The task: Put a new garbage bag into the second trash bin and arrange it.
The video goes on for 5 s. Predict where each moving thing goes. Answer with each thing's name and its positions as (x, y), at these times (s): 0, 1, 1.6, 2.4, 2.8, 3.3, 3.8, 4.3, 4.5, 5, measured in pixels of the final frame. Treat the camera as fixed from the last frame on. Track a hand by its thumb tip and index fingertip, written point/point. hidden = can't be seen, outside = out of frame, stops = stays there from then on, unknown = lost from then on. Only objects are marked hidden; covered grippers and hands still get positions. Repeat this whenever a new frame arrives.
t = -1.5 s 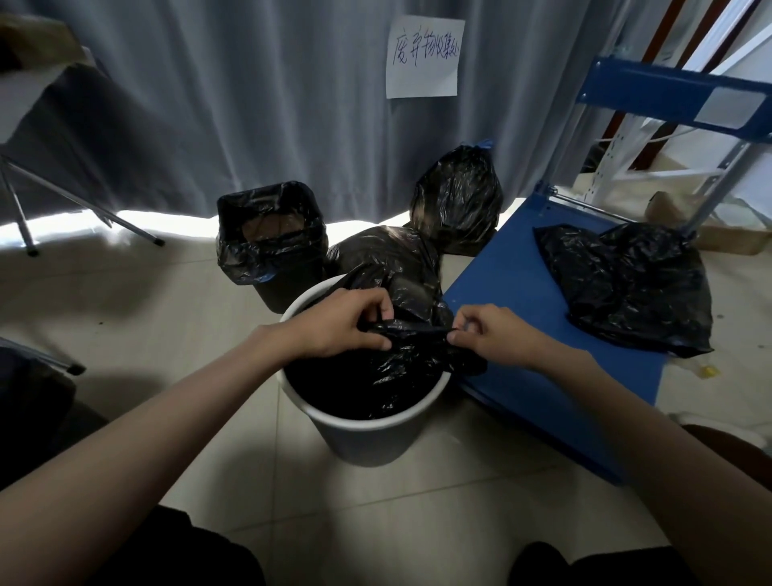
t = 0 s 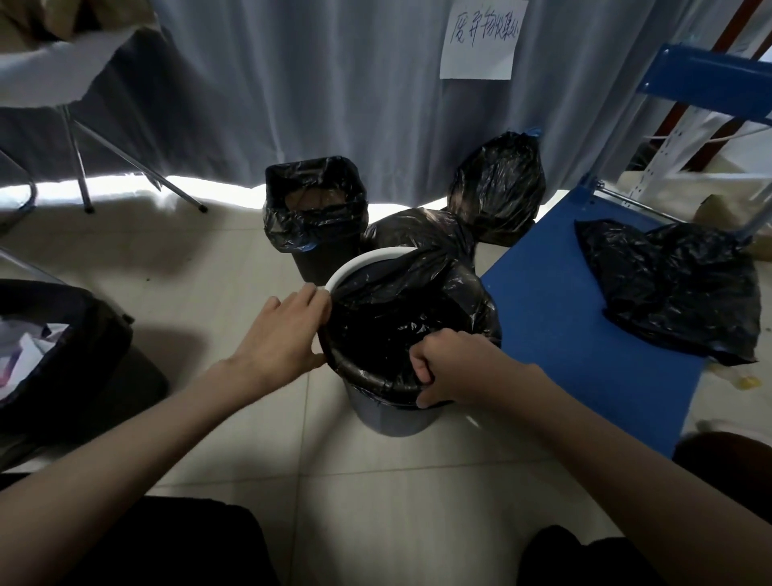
round gray trash bin: (394, 405) (394, 405) (394, 405) (394, 405) (411, 416) (409, 419) (372, 437) (369, 435) (361, 436) (353, 432)
empty black garbage bag: (404, 324) (398, 335) (404, 343) (414, 339) (415, 341) (411, 345) (351, 347) (351, 349) (346, 344) (337, 348)
left hand: (326, 358)/(321, 321) (316, 321)/(315, 319) (336, 295)/(333, 291) (333, 282)/(338, 288) (345, 294)/(341, 312) (378, 297)/(371, 276) (454, 375)/(438, 356) (428, 404)/(427, 383) (376, 430)/(397, 402) (437, 377)/(431, 356)
right hand: (418, 399)/(429, 378) (438, 412)/(436, 397) (487, 400)/(468, 393) (491, 328)/(493, 314) (504, 337)/(501, 306) (489, 333)/(500, 314) (458, 378)/(464, 388) (452, 388)/(458, 388) (445, 358)/(447, 356) (422, 358)/(409, 357)

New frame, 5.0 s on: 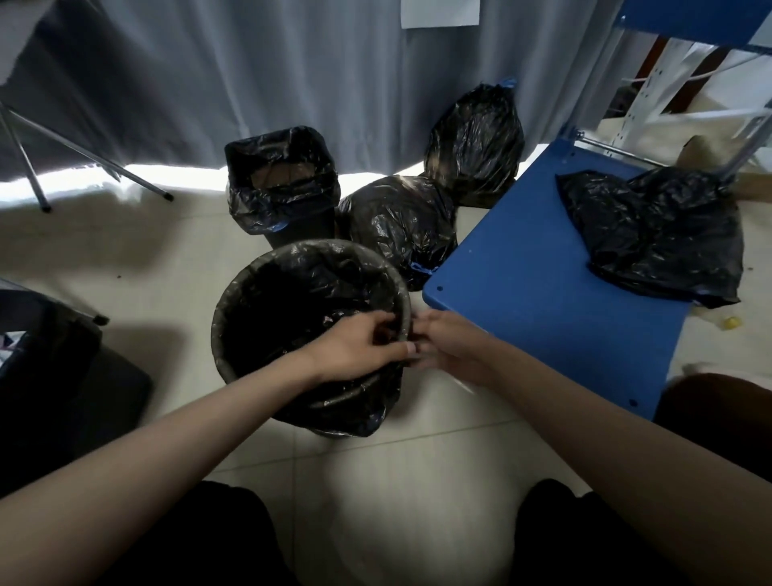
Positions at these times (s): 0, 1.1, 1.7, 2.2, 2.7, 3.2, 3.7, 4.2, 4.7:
round gray trash bin: (332, 413) (341, 406) (343, 407) (340, 395) (335, 397) (347, 397) (344, 396) (350, 396) (354, 384)
empty black garbage bag: (311, 329) (313, 319) (315, 318) (318, 303) (313, 306) (313, 308) (318, 309) (324, 309) (341, 296)
left hand: (416, 348)/(410, 328) (401, 349)/(400, 336) (400, 351)/(400, 341) (394, 343)/(396, 336) (368, 368)/(376, 347) (396, 342)/(390, 341) (351, 396)/(356, 361) (371, 373)/(380, 353) (359, 375)/(364, 360)
right hand: (401, 330)/(388, 331) (408, 306)/(400, 312) (429, 310)/(428, 311) (426, 321)/(410, 357) (426, 333)/(422, 348) (403, 316)/(389, 318) (416, 314)/(408, 328) (410, 309)/(402, 313) (440, 332)/(442, 332)

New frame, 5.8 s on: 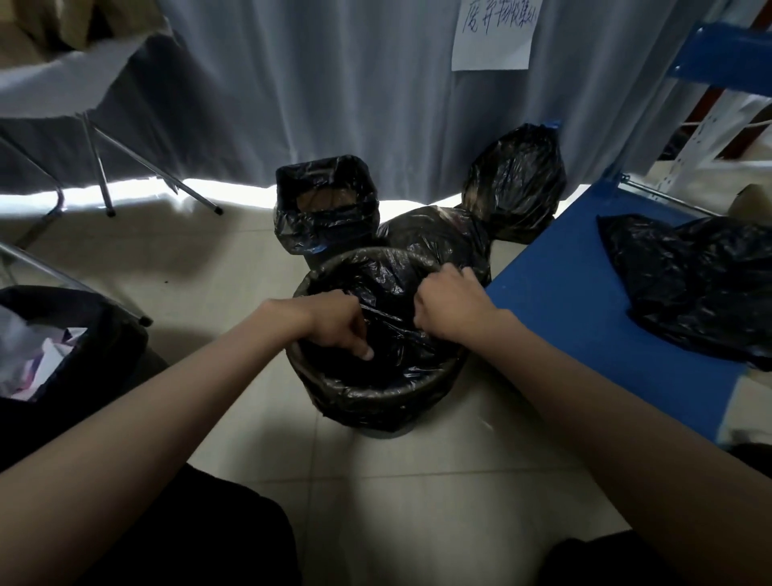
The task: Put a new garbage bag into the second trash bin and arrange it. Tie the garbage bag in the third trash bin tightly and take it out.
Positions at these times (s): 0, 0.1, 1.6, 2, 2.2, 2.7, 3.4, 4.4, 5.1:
round gray trash bin: (384, 413) (381, 415) (291, 363) (259, 348) (248, 331) (234, 281) (233, 271) stops
empty black garbage bag: (380, 332) (380, 329) (257, 279) (221, 267) (209, 251) (200, 210) stops
rectangular gray trash bin: (109, 381) (109, 381) (109, 381) (109, 381) (109, 381) (109, 381) (87, 419) (166, 436) (383, 400)
black drawstring bag with paper waste: (58, 356) (58, 356) (58, 356) (58, 356) (58, 356) (58, 356) (10, 382) (141, 359) (385, 336)
left hand: (375, 353)/(366, 348) (391, 356)/(377, 366) (268, 333)/(264, 311) (236, 345)/(198, 299) (224, 328)/(187, 281) (214, 273)/(176, 230) (69, 315)/(47, 281) (217, 392)/(214, 378) (408, 385)/(413, 376)
right hand: (415, 310)/(425, 312) (441, 312)/(445, 301) (333, 335)/(314, 289) (289, 330)/(271, 272) (282, 305)/(257, 252) (261, 259)/(237, 213) (162, 311)/(164, 290) (215, 341)/(231, 341) (463, 340)/(471, 339)

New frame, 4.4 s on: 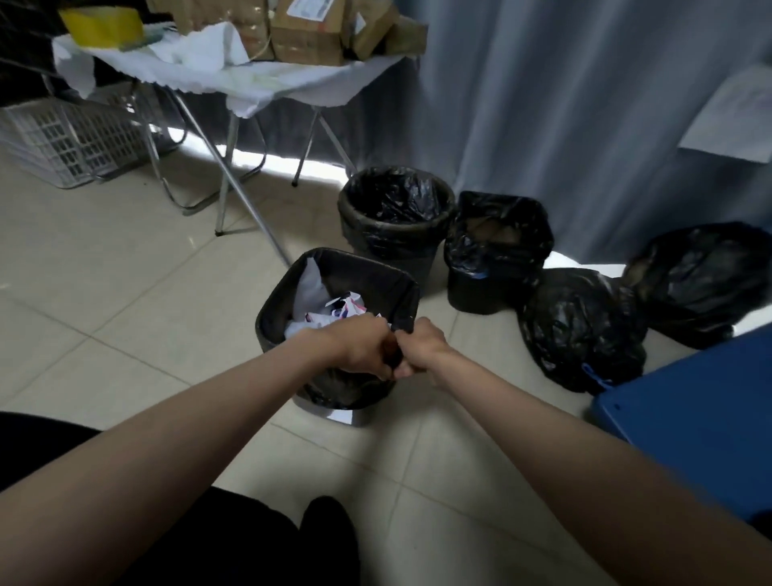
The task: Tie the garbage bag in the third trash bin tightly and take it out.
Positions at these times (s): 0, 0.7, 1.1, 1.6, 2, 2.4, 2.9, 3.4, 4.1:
rectangular gray trash bin: (338, 393) (520, 449) (534, 457) (530, 468) (550, 472) stops
black drawstring bag with paper waste: (338, 320) (542, 388) (548, 393) (541, 396) (545, 390) (554, 390) (556, 387) (565, 396) (550, 397)
left hand: (388, 374)/(384, 361) (576, 450)/(581, 443) (595, 456)/(591, 447) (592, 450)/(589, 449) (644, 474)/(668, 470) (620, 451)/(619, 464) (615, 465)/(637, 435) (572, 462)/(591, 445) (646, 416)/(658, 387)
right hand: (397, 330)/(404, 334) (638, 429)/(654, 433) (655, 463)/(658, 461) (614, 483)/(598, 463) (642, 475)/(632, 470) (673, 462)/(663, 459) (662, 443)/(665, 447) (687, 442)/(698, 443) (655, 392)/(651, 398)

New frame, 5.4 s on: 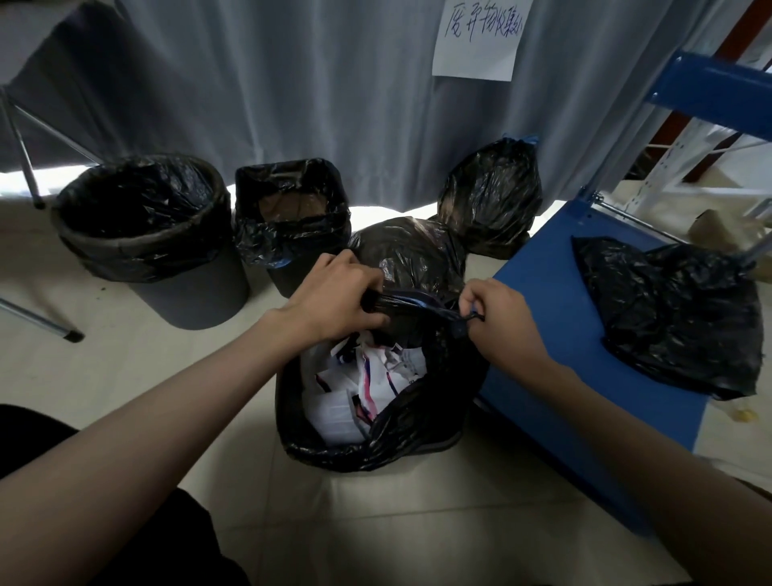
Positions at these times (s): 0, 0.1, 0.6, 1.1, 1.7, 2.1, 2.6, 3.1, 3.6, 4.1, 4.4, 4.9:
black drawstring bag with paper waste: (376, 377) (377, 377) (376, 376) (375, 377) (377, 379) (372, 370) (370, 366) (366, 360) (361, 368) (368, 375) (371, 377) (365, 385)
left hand: (393, 316)/(375, 300) (399, 304)/(375, 301) (333, 289)/(334, 286) (323, 289)/(329, 280) (295, 299)/(287, 294) (282, 280)/(281, 264) (415, 433)/(394, 422) (435, 420)/(409, 404) (404, 417)/(394, 415) (313, 430)/(317, 408) (315, 444)/(310, 442) (239, 382)/(274, 399)
right hand: (487, 323)/(467, 317) (491, 322)/(470, 313) (487, 320)/(463, 312) (447, 313)/(441, 311) (470, 333)/(461, 322) (471, 321)/(469, 309) (461, 367)/(475, 355) (469, 340)/(462, 342) (416, 405)/(426, 400) (442, 396)/(468, 409) (394, 422)/(392, 415) (405, 465)/(426, 448)

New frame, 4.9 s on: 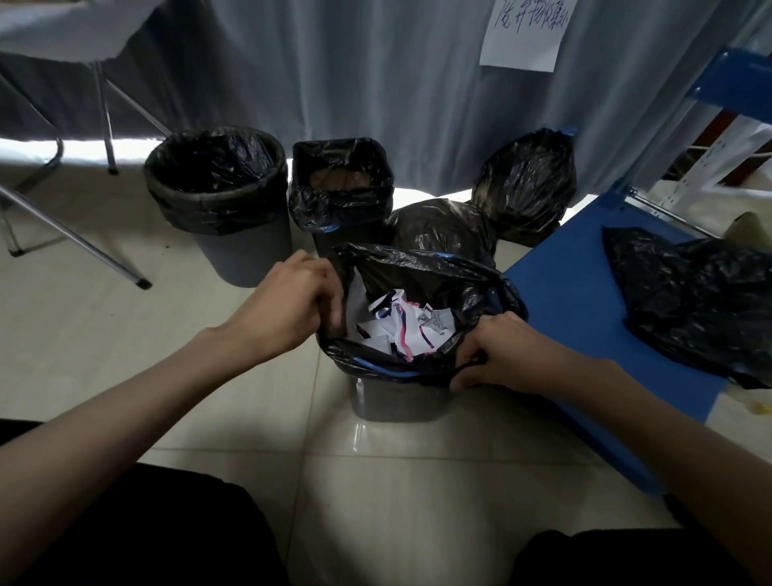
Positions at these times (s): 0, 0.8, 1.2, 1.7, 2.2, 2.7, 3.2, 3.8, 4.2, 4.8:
left hand: (310, 305)/(338, 319) (309, 246)/(309, 217) (389, 268)/(381, 220) (389, 235)/(389, 197) (447, 224)/(443, 222) (443, 189)/(444, 192) (439, 257)/(438, 249) (442, 267)/(441, 238) (443, 238)/(438, 234) (423, 245)/(392, 253)
right hand: (442, 384)/(460, 376) (538, 283)/(540, 279) (470, 279)/(489, 255) (487, 234)/(482, 232) (462, 243)/(471, 242) (455, 266)/(462, 249) (466, 235)/(467, 245) (459, 208)/(455, 210) (454, 257)/(451, 234) (477, 280)/(486, 267)

